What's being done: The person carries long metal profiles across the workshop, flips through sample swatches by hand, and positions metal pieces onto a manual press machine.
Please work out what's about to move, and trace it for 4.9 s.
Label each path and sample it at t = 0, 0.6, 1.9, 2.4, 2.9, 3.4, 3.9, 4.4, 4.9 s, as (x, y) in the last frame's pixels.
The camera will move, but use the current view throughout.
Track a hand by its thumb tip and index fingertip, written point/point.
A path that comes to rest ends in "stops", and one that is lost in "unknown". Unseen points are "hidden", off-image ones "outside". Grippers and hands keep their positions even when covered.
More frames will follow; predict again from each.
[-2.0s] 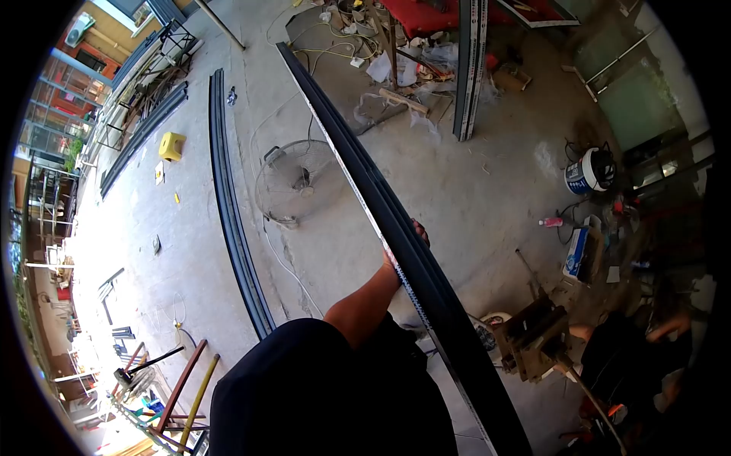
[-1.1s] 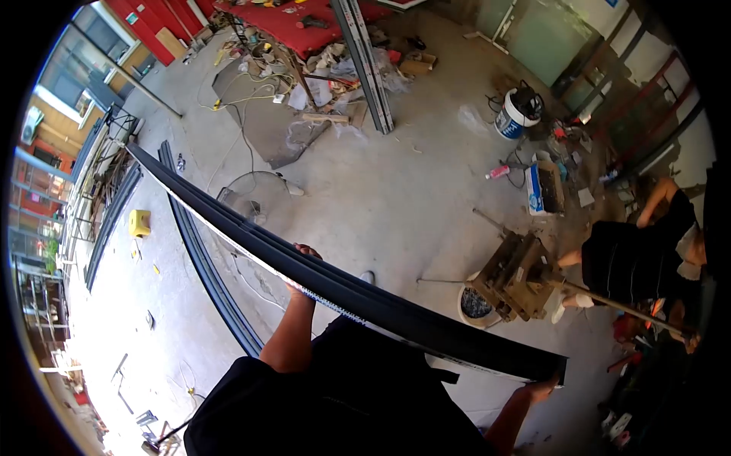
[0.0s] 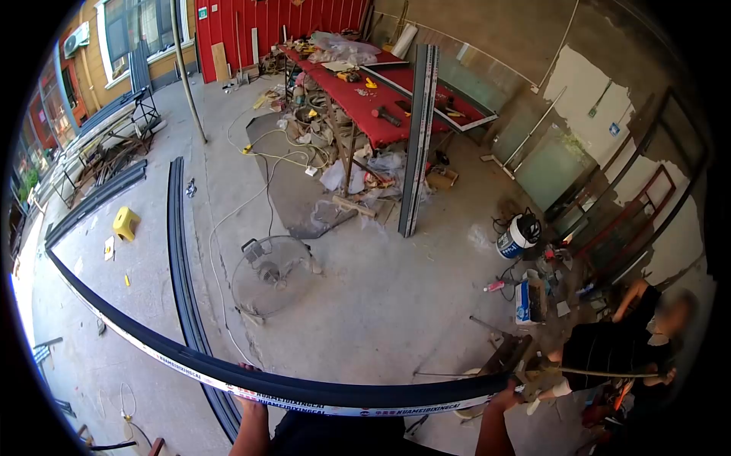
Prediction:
long dark metal profiles with white printed tape: (242, 381) (199, 361) (116, 275) (104, 238) (97, 211) (94, 190) (102, 178) (100, 175) (86, 195)
left hand: (229, 374)/(240, 365) (182, 347)/(187, 345) (101, 257)/(105, 250) unknown
right hand: (513, 377)/(513, 379) (457, 332)/(455, 343) (241, 180)/(249, 192) unknown

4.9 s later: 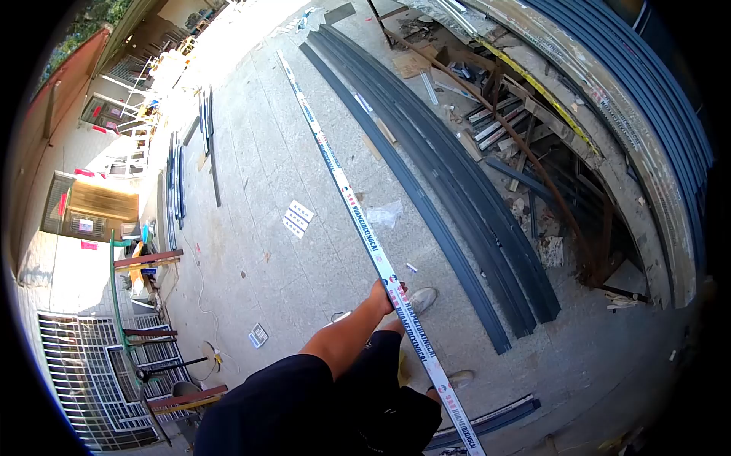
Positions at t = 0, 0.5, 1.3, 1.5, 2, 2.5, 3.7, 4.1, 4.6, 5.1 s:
long dark metal profiles with white printed tape: (380, 262) (382, 234) (436, 257) (436, 257) (436, 257) (436, 257) hidden hidden hidden hidden
left hand: (387, 276)/(396, 280) (378, 233)/(389, 240) (360, 333)/(354, 333) (388, 344)/(383, 342) (481, 436)/(477, 427) outside outside outside outside outside
right hand: (478, 436)/(480, 437) (472, 409)/(475, 412) (491, 372)/(486, 375) (459, 420)/(455, 421) outside outside outside outside outside outside

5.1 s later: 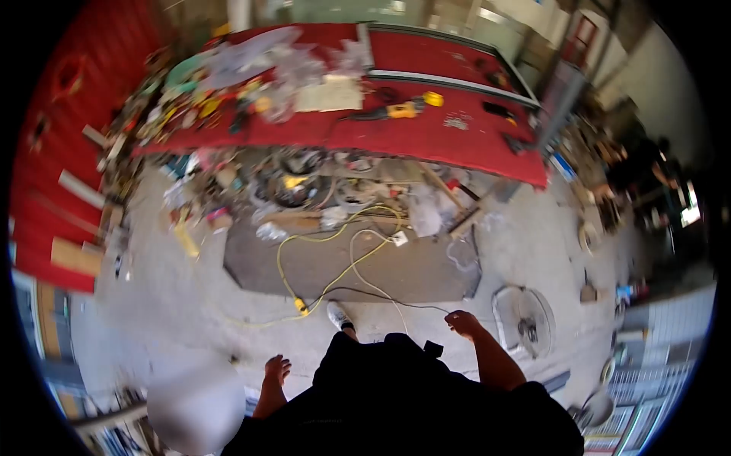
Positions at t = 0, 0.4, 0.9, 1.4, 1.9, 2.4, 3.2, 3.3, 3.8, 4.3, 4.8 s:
left hand: (281, 355)/(284, 355) (288, 297)/(289, 297) (384, 293)/(382, 295) (421, 231)/(417, 237) (525, 190)/(521, 195) (535, 202)/(529, 205) (585, 178)/(583, 179) (584, 179)/(581, 180) (569, 188)/(566, 192) (586, 189)/(581, 191) (596, 186)/(592, 187)
right hand: (448, 318)/(448, 320) (463, 346)/(463, 354) (498, 338)/(496, 342) (517, 339)/(511, 344) (536, 315)/(529, 321) (576, 277)/(573, 281) (583, 288)/(579, 292) (588, 278)/(584, 281) (607, 267)/(604, 270) stops

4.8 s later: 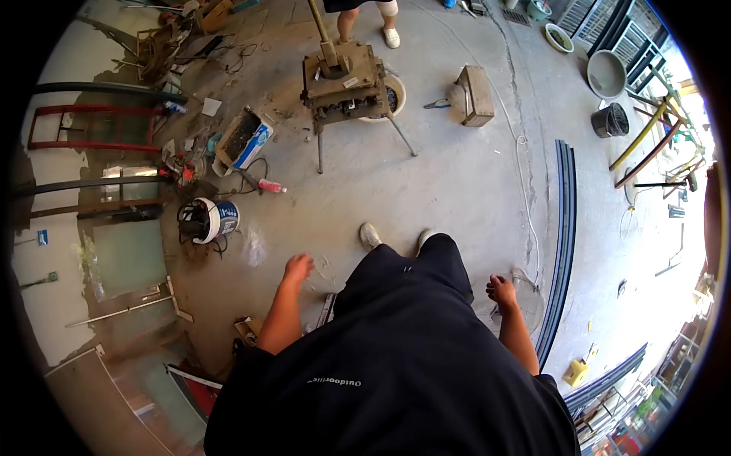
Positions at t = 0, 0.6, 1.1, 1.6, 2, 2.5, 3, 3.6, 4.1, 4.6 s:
left hand: (307, 254)/(310, 255) (351, 254)/(350, 256) (310, 224)/(312, 227) (346, 237)/(346, 236) (394, 278)/(389, 276) (424, 265)/(417, 262) (436, 259)/(430, 258) (407, 266)/(399, 266) (426, 300)/(422, 298) (380, 303)/(382, 308)
right hand: (491, 277)/(489, 279) (512, 290)/(508, 293) (468, 311)/(465, 312) (467, 344)/(461, 346) (466, 386)/(460, 386) (463, 388)/(457, 387) (457, 397)/(451, 398) (488, 379)/(482, 380) (490, 385)/(485, 384) (518, 341)/(514, 343)

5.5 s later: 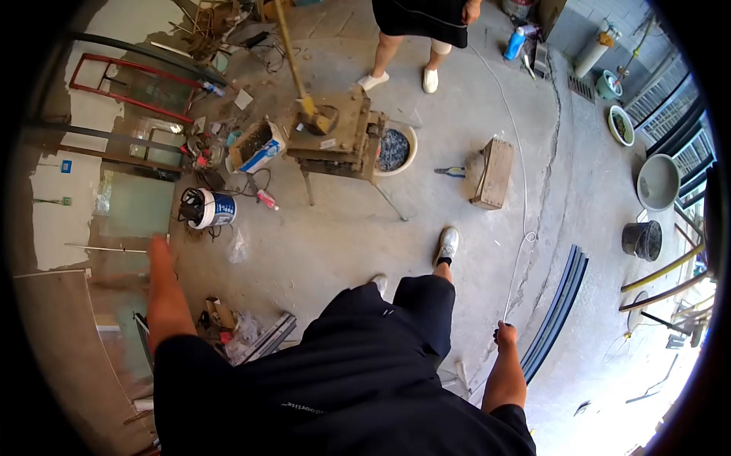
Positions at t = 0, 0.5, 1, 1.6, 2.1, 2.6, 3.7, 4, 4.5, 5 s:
small wooden stool: (492, 173) (492, 173) (488, 178) (445, 280) (331, 249) (322, 223) (256, 200) (257, 204) (211, 197) (183, 181)
left hand: (166, 238)/(162, 238) (307, 328)/(294, 333) (315, 347)/(314, 357) (258, 301)/(261, 307) (204, 231)/(209, 235) (200, 190)/(202, 196) (179, 153)/(181, 158) (181, 139)/(183, 144) (211, 91)/(211, 95) (244, 61)/(246, 64)
right hand: (499, 321)/(496, 326) (512, 199)/(522, 198) (488, 183)/(494, 191) (443, 305)/(462, 297) (324, 270)/(333, 275) (304, 242)/(314, 261) (237, 212)/(246, 230) (237, 215)/(245, 232) (196, 194)/(196, 213) (173, 174)/(166, 187)

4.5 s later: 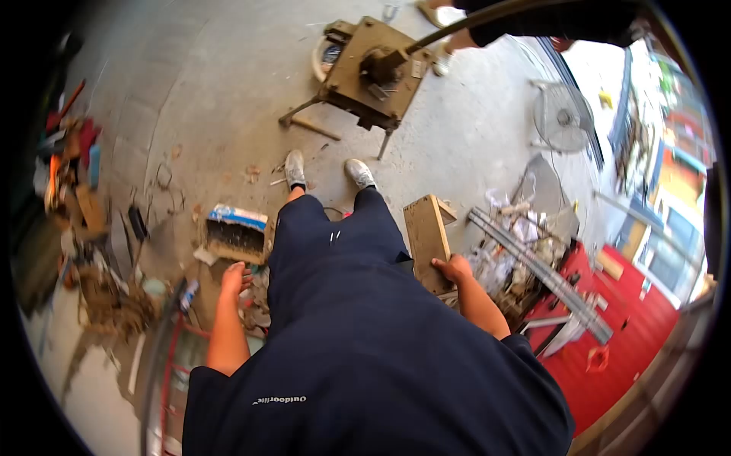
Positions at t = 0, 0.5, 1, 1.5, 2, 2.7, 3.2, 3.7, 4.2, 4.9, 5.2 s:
small wooden stool: (429, 243) (378, 302) (379, 307) (417, 285) (390, 283) (312, 224) (314, 204) (313, 215) (320, 222) (320, 205) (330, 203)
left hand: (242, 262)/(244, 264) (208, 192)/(209, 193) (247, 166)/(244, 163) (272, 195)/(266, 194) (236, 116)/(235, 115) (292, 136)/(286, 137) (281, 131)/(276, 132) (282, 129)/(279, 131) (281, 126)/(277, 129) (284, 123)/(282, 127) (296, 124)/(296, 130)
right hand: (433, 261)/(449, 264) (377, 316)/(387, 328) (379, 322)/(384, 331) (415, 300)/(424, 305) (391, 297)/(406, 300) (345, 243)/(348, 236) (330, 215)/(332, 207) (332, 218)/(331, 216) (353, 196)/(353, 194) (361, 201)/(361, 198) (363, 221)/(363, 217)

